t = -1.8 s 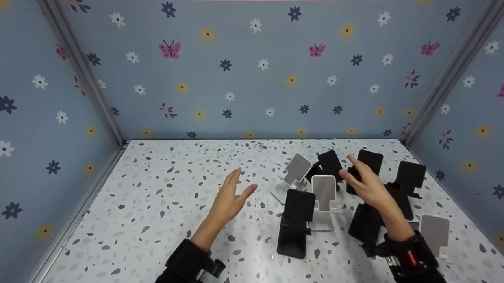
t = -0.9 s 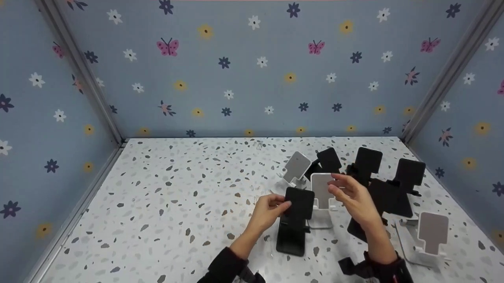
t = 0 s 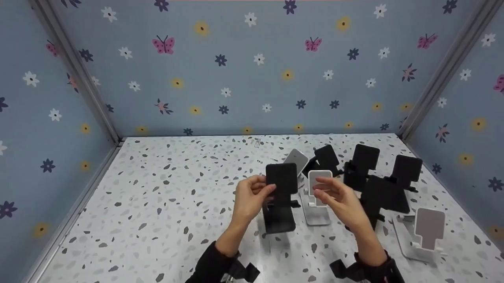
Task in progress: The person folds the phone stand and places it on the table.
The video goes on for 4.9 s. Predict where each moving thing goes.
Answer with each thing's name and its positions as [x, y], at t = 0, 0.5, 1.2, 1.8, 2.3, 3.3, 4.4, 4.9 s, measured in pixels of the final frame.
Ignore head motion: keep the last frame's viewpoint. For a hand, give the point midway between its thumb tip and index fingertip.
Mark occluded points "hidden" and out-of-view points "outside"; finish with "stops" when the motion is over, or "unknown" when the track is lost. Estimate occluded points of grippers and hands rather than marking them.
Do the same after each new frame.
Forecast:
left hand: [268, 181] [268, 173] [272, 173] [268, 176] [268, 179] [259, 177] [261, 167] [273, 182]
right hand: [310, 183] [291, 193] [278, 207] [277, 206] [277, 207] [273, 210] [274, 206] [279, 201]

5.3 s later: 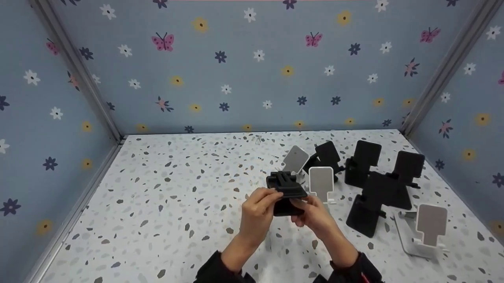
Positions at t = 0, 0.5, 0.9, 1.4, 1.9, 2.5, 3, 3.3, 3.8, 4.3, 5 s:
black folding phone stand: [285, 193] [284, 193] [284, 194] [287, 194] [288, 191] [284, 192] [281, 191] [266, 182] [249, 178] [253, 184] [253, 186]
left hand: [275, 191] [272, 192] [272, 197] [278, 202] [270, 192] [268, 196] [263, 196] [249, 187] [233, 181] [237, 186] [237, 190]
right hand: [283, 196] [282, 196] [291, 189] [293, 191] [296, 191] [288, 191] [284, 193] [293, 186] [325, 166] [324, 173] [323, 176]

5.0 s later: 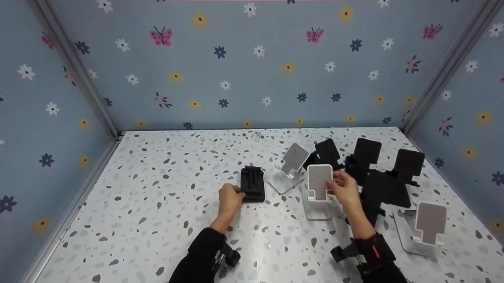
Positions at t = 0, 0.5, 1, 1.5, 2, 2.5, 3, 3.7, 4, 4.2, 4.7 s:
white folding phone stand: [318, 193] [317, 190] [307, 180] [298, 181] [293, 182] [293, 182] [293, 185] [292, 188] [289, 187] [286, 186] [284, 189]
left hand: [236, 188] [240, 180] [272, 187] [284, 197] [280, 198] [280, 198] [282, 200] [284, 202] [282, 201] [280, 200] [277, 200]
right hand: [322, 174] [323, 173] [316, 164] [307, 163] [295, 172] [295, 175] [295, 171] [298, 166] [298, 156] [298, 155] [301, 162]

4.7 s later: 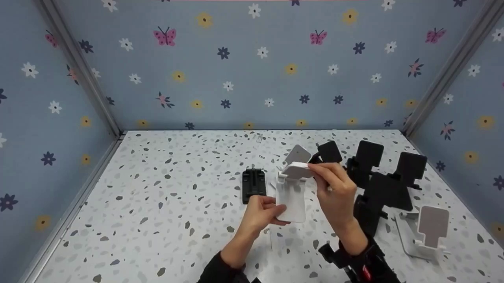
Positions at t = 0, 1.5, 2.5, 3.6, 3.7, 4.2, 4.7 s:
white folding phone stand: [292, 191] [286, 192] [289, 191] [294, 189] [294, 189] [291, 188] [253, 181]
left hand: [280, 201] [271, 195] [273, 196] [278, 192] [277, 192] [273, 192] [235, 185]
right hand: [305, 163] [288, 200] [291, 182] [294, 182] [294, 182] [294, 180] [304, 166]

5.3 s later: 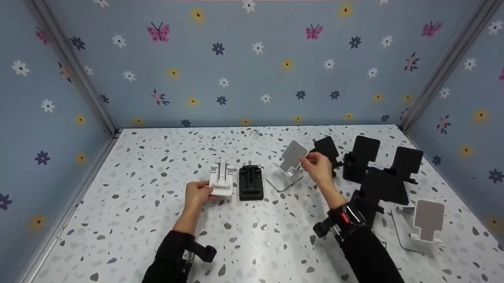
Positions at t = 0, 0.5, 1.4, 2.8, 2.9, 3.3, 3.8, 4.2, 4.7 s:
white folding phone stand: [287, 167] [288, 166] [289, 165] [280, 179] [280, 180] [285, 182] [282, 185] [279, 183] [271, 183]
left hand: [206, 182] [204, 185] [203, 183] [274, 203] [274, 203] [275, 204] [276, 205] [275, 205] [272, 202]
right hand: [297, 153] [294, 157] [302, 151] [293, 167] [292, 171] [294, 177] [297, 174] [299, 161] [293, 160]

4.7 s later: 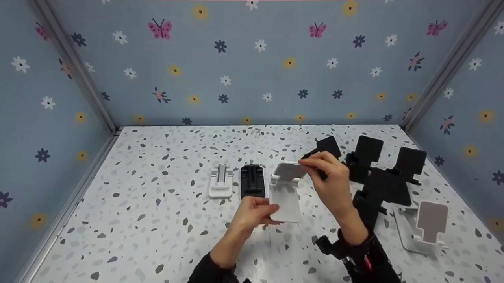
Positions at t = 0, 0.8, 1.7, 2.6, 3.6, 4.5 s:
white folding phone stand: [286, 190] [275, 191] [281, 191] [284, 189] [256, 186] [194, 179]
left hand: [274, 202] [264, 193] [266, 196] [267, 190] [239, 189] [176, 182]
right hand: [296, 160] [281, 194] [290, 176] [289, 178] [320, 177] [398, 173]

